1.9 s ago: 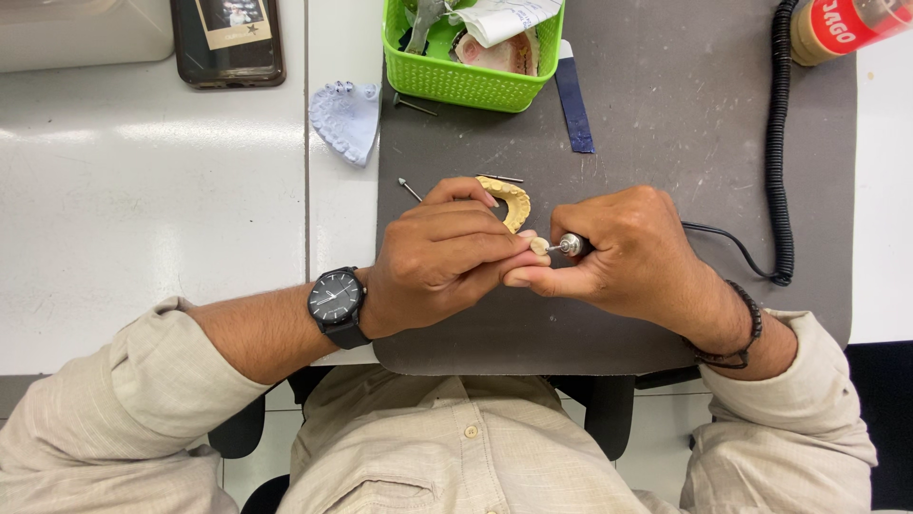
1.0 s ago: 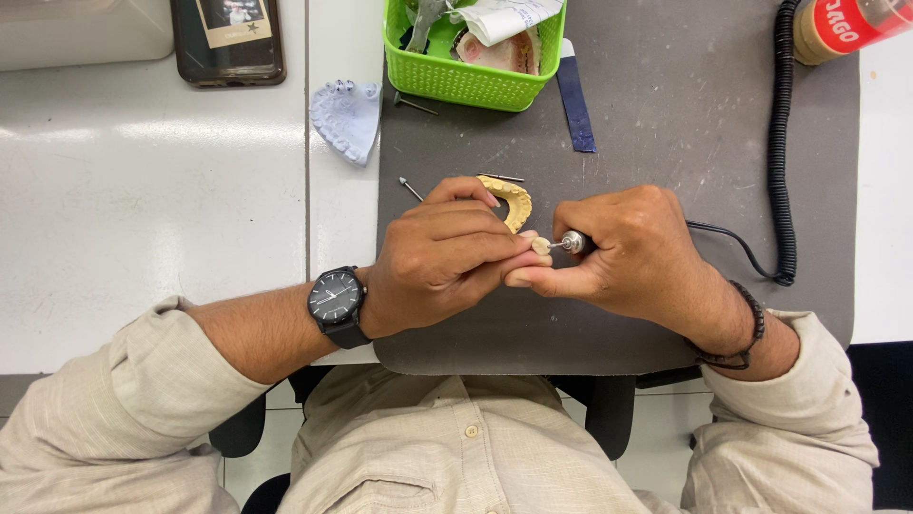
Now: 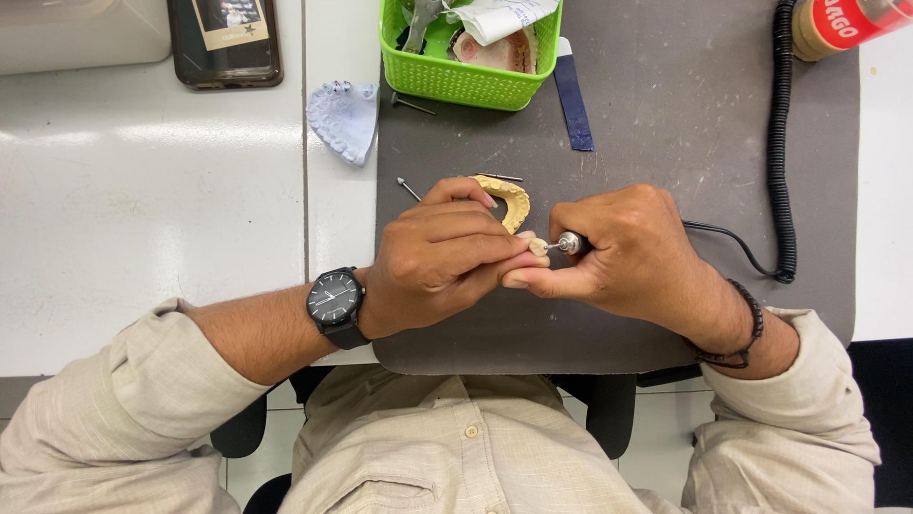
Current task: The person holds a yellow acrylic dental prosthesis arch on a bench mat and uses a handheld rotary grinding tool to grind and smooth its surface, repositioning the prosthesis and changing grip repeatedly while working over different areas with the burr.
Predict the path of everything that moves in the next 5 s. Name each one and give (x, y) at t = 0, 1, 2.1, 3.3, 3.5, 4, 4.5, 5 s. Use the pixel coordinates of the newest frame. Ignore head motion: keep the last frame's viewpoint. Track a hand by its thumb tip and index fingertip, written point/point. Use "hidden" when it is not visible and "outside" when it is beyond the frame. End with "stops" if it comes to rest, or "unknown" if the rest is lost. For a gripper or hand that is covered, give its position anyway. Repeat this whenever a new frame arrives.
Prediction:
small ivory dental crown: (538, 247) (538, 245) (539, 247) (538, 247) (538, 247) (538, 249) (536, 245) (526, 207)
corded rotary grinding handpiece: (572, 243) (573, 240) (576, 240) (572, 243) (572, 241) (571, 243) (567, 249) (607, 226)
left hand: (527, 269)/(525, 249) (526, 266)/(525, 246) (526, 268)/(527, 248) (524, 269)/(525, 249) (526, 268)/(525, 248) (525, 269)/(524, 249) (526, 268)/(524, 248) (521, 229)/(517, 213)
right hand: (513, 284)/(575, 254) (513, 283)/(572, 253) (514, 286)/(582, 248) (512, 283)/(570, 255) (513, 281)/(571, 255) (513, 283)/(574, 256) (511, 284)/(571, 257) (542, 224)/(548, 208)

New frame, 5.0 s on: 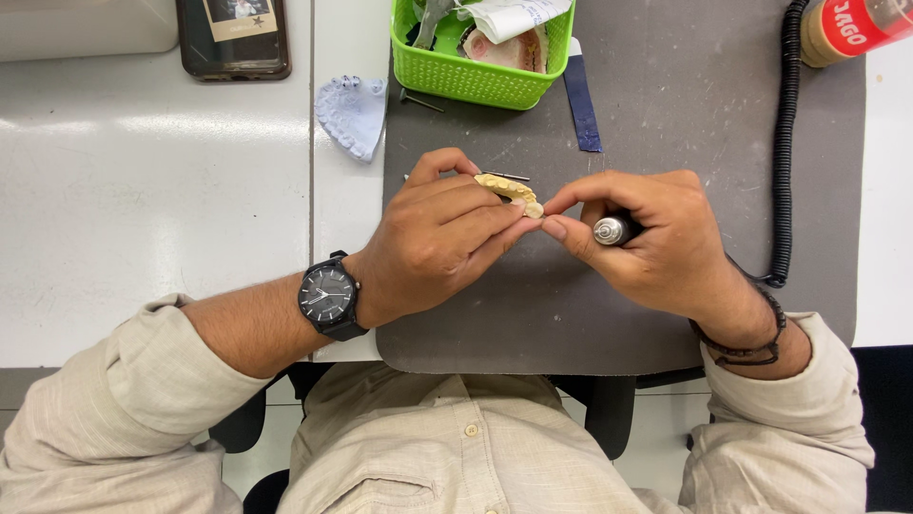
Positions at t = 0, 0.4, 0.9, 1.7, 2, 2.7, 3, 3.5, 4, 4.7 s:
small ivory dental crown: (534, 210) (536, 220) (540, 214) (546, 278) stops
corded rotary grinding handpiece: (615, 230) (616, 231) (615, 226) (581, 262) (574, 264) (578, 260) (576, 268) (579, 260) (576, 267) (581, 260)
left hand: (528, 231)/(524, 216) (533, 246)/(527, 225) (535, 235)/(530, 218) (529, 292)/(539, 281) (528, 290)/(540, 276) (526, 289)/(540, 278) (526, 285)/(541, 275) stops
right hand: (550, 227)/(556, 211) (553, 229)/(551, 219) (553, 224)/(554, 211) (517, 310)/(580, 259) (514, 306)/(576, 265) (515, 304)/(580, 265) (515, 301)/(582, 273) (515, 297)/(580, 266) (516, 294)/(583, 269) (515, 293)/(590, 265)

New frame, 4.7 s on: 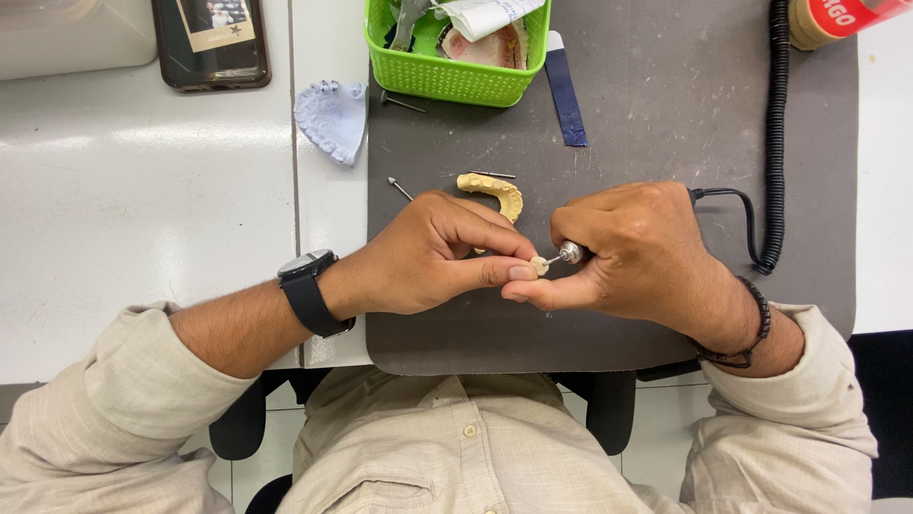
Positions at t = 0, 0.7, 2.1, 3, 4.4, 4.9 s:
small ivory dental crown: (539, 266) (539, 266) (537, 264) (519, 191) (525, 238) (529, 234)
corded rotary grinding handpiece: (573, 253) (571, 260) (570, 260) (624, 218) (620, 265) (611, 260)
left hand: (517, 277)/(532, 263) (519, 276)/(535, 265) (518, 273)/(534, 262) (504, 214)/(514, 199) (511, 245)/(530, 232) (518, 254)/(534, 217)
right hand: (509, 288)/(583, 258) (511, 288)/(580, 265) (515, 286)/(579, 262) (543, 209)/(556, 186) (533, 246)/(543, 232) (538, 238)/(548, 225)

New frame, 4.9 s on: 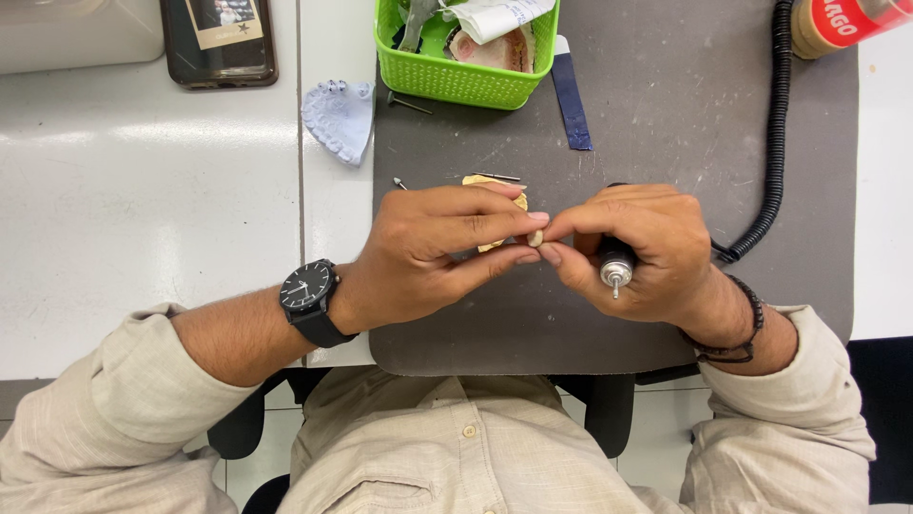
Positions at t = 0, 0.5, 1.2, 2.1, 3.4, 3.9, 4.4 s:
small ivory dental crown: (535, 237) (535, 261) (536, 265) (534, 268) (536, 272) stops
corded rotary grinding handpiece: (616, 264) (578, 254) (571, 254) (567, 255) (567, 268) stops
left hand: (524, 257)/(541, 220) (525, 283)/(532, 249) (524, 286)/(535, 255) (524, 286)/(532, 258) (524, 288)/(531, 262) stops
right hand: (543, 242)/(554, 229) (506, 296)/(589, 251) (505, 287)/(596, 254) (507, 292)/(578, 256) (507, 302)/(575, 269) (506, 304)/(578, 270) (506, 307)/(586, 272)

